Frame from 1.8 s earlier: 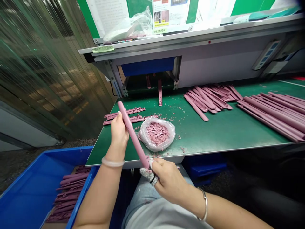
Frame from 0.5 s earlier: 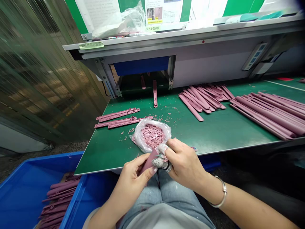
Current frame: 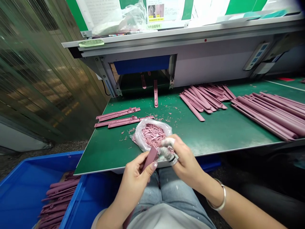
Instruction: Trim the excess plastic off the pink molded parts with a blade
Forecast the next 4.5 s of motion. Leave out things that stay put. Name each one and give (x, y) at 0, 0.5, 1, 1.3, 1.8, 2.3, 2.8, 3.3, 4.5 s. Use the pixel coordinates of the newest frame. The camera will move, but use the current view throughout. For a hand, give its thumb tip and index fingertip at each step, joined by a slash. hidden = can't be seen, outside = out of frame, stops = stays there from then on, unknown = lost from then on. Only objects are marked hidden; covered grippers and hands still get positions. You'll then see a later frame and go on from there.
pink molded plastic part: (145, 169) (136, 179) (136, 191) (135, 190) (133, 192) (143, 159) (201, 103) stops
pink molded plastic part: (131, 122) (131, 122) (131, 122) (131, 122) (131, 122) (131, 122) (130, 119) (122, 120) hidden
small trimming blade: (165, 151) (160, 157) (161, 155) (160, 155) (162, 152) (159, 174) (205, 104) (187, 104) (188, 149)
left hand: (157, 161)/(156, 153) (144, 154)/(152, 164) (144, 152)/(154, 160) (144, 149)/(154, 159) (144, 149)/(151, 160) (133, 129)/(143, 130) (123, 124)/(125, 120) (125, 122)/(123, 124) unknown
right hand: (169, 152)/(163, 152) (167, 161)/(157, 164) (172, 160)/(164, 159) (175, 163)/(155, 151) (175, 154)/(155, 151) (152, 177)/(148, 165) (204, 106)/(202, 106) (182, 107)/(179, 108) (172, 153)/(176, 164)

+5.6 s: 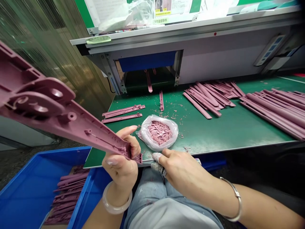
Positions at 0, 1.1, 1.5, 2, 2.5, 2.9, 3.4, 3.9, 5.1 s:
pink molded plastic part: (76, 121) (154, 148) (154, 148) (153, 151) (151, 146) (158, 150) (154, 148) (149, 148) (131, 131)
small trimming blade: (152, 161) (176, 117) (175, 118) (185, 104) (175, 116) (182, 100) (171, 116) (156, 139) (168, 154)
left hand: (110, 154)/(134, 129) (155, 150)/(153, 139) (154, 150)/(153, 139) (150, 148)/(160, 142) (147, 144)/(162, 141) (148, 150)/(164, 147) (155, 143)/(160, 143) (153, 134)/(157, 137) (147, 144)/(157, 137)
right hand: (170, 166)/(161, 166) (188, 124)/(177, 112) (190, 125)/(177, 112) (189, 110)/(184, 101) (186, 122)/(174, 109) (188, 109)/(181, 99) (174, 123)/(173, 125) (156, 141)/(158, 141) (176, 154)/(171, 153)

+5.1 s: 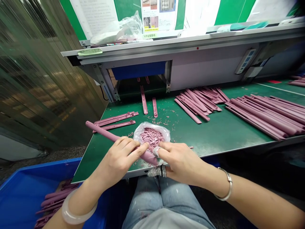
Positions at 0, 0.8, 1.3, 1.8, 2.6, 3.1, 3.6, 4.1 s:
pink molded plastic part: (121, 142) (137, 183) (139, 181) (134, 163) (126, 138) (136, 143) (131, 143) (125, 142)
small trimming blade: (160, 163) (159, 150) (155, 149) (141, 190) (146, 172) (146, 176) (149, 169) (157, 164)
left hand: (138, 154)/(148, 146) (153, 157)/(159, 147) (149, 146)/(152, 156) unknown
right hand: (167, 162)/(162, 162) (168, 153)/(166, 156) (159, 155)/(156, 156) (145, 210)/(144, 197) (164, 178)/(146, 173) (167, 175)/(148, 171) (164, 172)/(151, 166) (157, 173)/(154, 172)

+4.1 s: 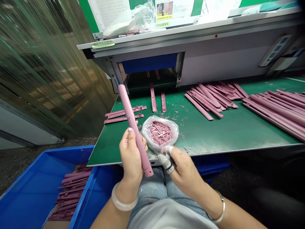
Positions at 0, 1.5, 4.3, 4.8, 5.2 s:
pink molded plastic part: (135, 130) (152, 177) hidden hidden hidden
pink molded plastic part: (163, 102) (163, 102) (157, 98) (146, 136) (146, 139)
small trimming blade: (165, 155) (162, 151) (162, 100) (162, 119) (189, 155)
left hand: (135, 128)/(141, 127) (161, 150)/(160, 143) unknown
right hand: (164, 162)/(161, 161) (170, 158)/(163, 164) (158, 101)/(161, 101) (149, 125)/(152, 133) (170, 156)/(171, 160)

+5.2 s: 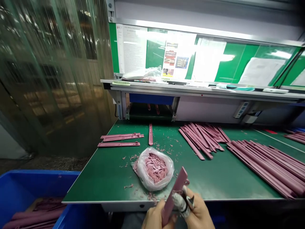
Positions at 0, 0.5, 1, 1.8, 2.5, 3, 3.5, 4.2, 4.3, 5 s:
pink molded plastic part: (148, 173) (152, 184) (152, 170) (137, 172) (157, 194) (107, 148) (111, 144) (150, 185) (152, 186) (143, 168)
small trimming blade: (190, 201) (170, 167) (171, 169) (173, 173) (172, 190) (152, 203) (149, 203) (171, 149) (172, 146) (139, 207)
right hand: (172, 200)/(172, 205) (170, 169)/(169, 158) unknown

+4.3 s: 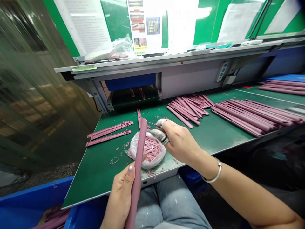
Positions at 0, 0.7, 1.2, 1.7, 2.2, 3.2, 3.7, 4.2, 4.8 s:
pink molded plastic part: (137, 172) (129, 156) (130, 143) (123, 153) (126, 170) (134, 186) (123, 162) (122, 160) (122, 193)
small trimming blade: (155, 125) (136, 191) (156, 162) (160, 170) (161, 163) (140, 186) (143, 198) (158, 174) (160, 169)
left hand: (137, 165)/(146, 158) (128, 141)/(135, 139) (138, 160)/(146, 149) (140, 166)/(151, 157) (146, 168)/(153, 154) (135, 132)/(142, 134) (109, 128)/(118, 128) (138, 169)/(149, 161) (150, 179)/(154, 168)
right hand: (168, 136)/(160, 133) (144, 197)/(141, 193) (147, 180)/(154, 176) (166, 171)/(163, 170) (172, 164)/(165, 167) (145, 190)/(143, 189) (150, 202)/(146, 206) (162, 178)/(160, 178) (170, 170)/(163, 175)

